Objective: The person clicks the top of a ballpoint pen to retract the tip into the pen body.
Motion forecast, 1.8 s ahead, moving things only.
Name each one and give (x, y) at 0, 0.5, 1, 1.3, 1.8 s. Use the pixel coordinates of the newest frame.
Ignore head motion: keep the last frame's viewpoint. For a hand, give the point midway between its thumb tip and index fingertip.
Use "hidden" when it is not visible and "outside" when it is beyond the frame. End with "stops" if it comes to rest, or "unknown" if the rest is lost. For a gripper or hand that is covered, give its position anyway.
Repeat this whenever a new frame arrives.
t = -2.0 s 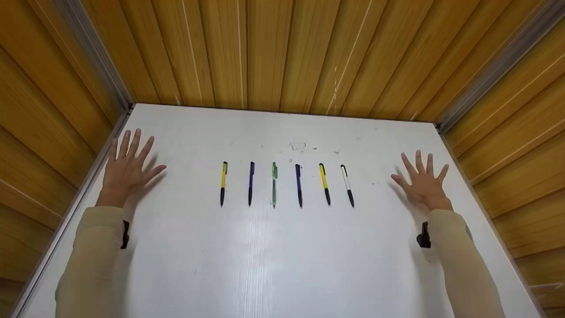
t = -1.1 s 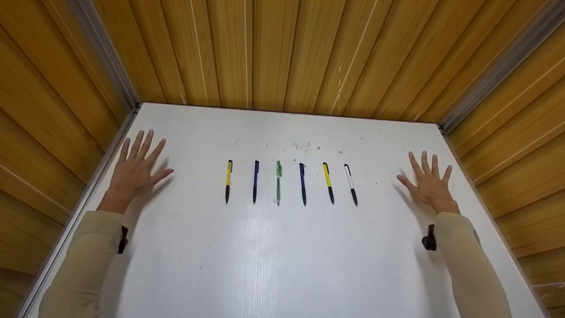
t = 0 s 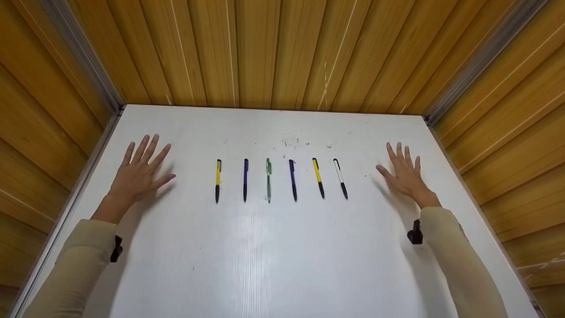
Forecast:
left hand: (175, 164) (190, 165) (206, 173) (214, 177) (222, 175)

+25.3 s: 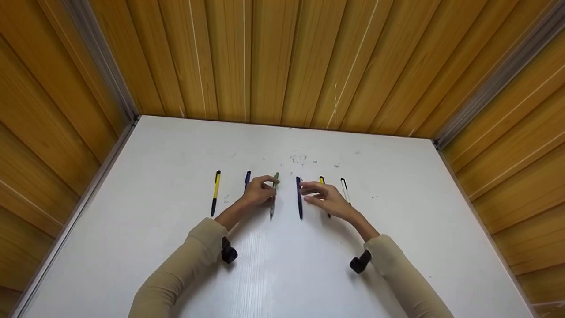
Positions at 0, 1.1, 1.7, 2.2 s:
right hand: (307, 194) (294, 192) stops

